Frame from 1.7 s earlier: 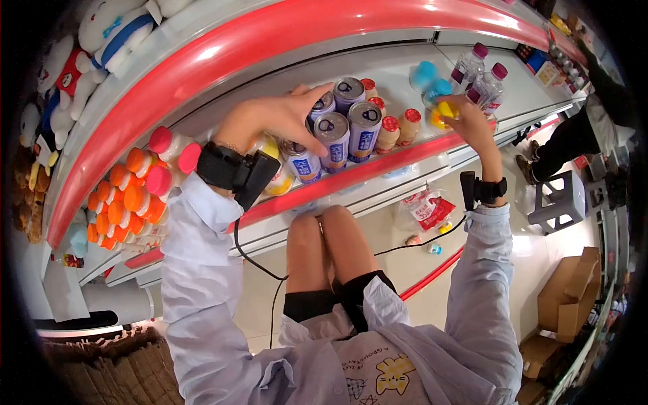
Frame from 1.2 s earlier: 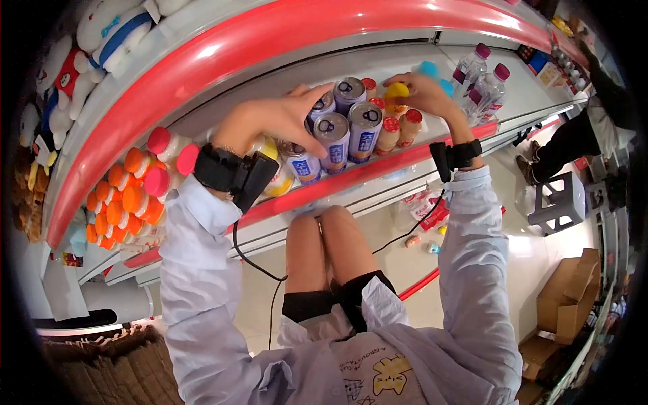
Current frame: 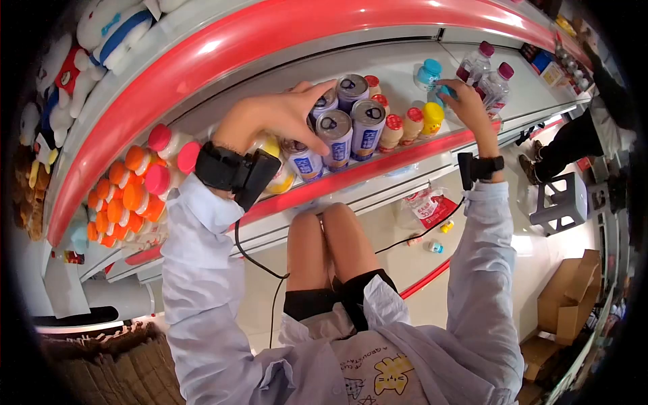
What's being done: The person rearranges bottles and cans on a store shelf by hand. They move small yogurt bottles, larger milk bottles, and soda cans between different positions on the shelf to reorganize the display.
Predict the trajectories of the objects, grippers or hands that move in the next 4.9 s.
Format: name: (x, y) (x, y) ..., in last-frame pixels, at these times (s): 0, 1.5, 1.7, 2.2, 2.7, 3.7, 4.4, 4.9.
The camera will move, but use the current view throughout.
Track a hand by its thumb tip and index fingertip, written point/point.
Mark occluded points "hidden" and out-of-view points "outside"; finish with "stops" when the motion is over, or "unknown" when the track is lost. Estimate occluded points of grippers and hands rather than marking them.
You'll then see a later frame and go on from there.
small blue-lidded jar: (427, 74) (431, 94) (433, 92) (433, 92) (433, 92) (461, 83) (453, 83) (417, 94)
small blue-lidded jar: (439, 96) (450, 116) stops
right hand: (442, 96)/(439, 82) (437, 93)/(429, 78) (452, 88)/(444, 77) (460, 94)/(445, 92) (459, 95)/(443, 94) (460, 83)/(472, 68) (445, 82)/(457, 66) (417, 92)/(423, 78)

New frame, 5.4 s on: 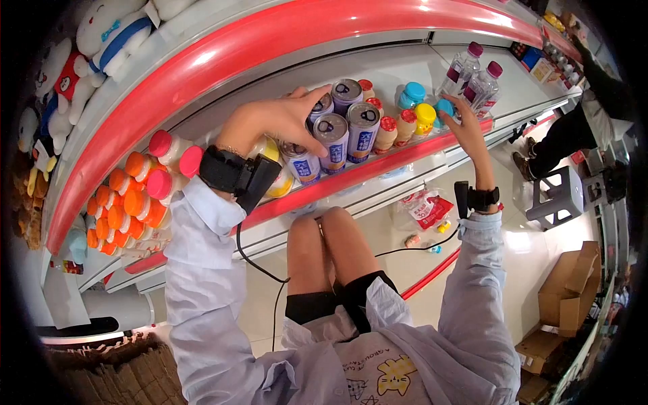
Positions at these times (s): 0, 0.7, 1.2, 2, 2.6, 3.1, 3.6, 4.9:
small blue-lidded jar: (441, 112) (431, 72) (420, 71) (398, 78) stops
purple-capped water bottle: (480, 88) (480, 88) (480, 88) (480, 88) (480, 88) (480, 88) (480, 88) (436, 70)
right hand: (443, 114)/(446, 95) (431, 74)/(440, 53) (416, 69)/(424, 51) (395, 81)/(403, 63) (403, 84)/(409, 73) (403, 90)/(410, 83) (478, 103)/(489, 100) (421, 98)/(438, 87)

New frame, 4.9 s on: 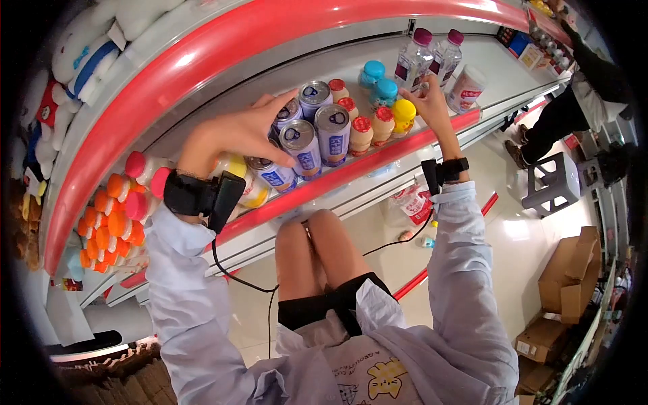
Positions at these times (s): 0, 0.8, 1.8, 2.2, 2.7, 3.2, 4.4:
purple-capped water bottle: (444, 58) (448, 78) (435, 86) stops
white cup with red label: (466, 89) (466, 89) (466, 89) (466, 89) (466, 83) (452, 98) (445, 123)
left hand: (286, 165)/(297, 91) (285, 166)/(296, 89) (287, 168)/(295, 91) (287, 167)/(294, 90) (284, 166)/(293, 92) (285, 167)/(295, 91) (207, 164)/(192, 123)
right hand: (399, 92)/(418, 80) (434, 95)/(457, 84) (437, 81)/(425, 79) (427, 90)/(420, 85) (465, 75)/(477, 68) (459, 86)/(454, 77) (330, 130)/(331, 90)

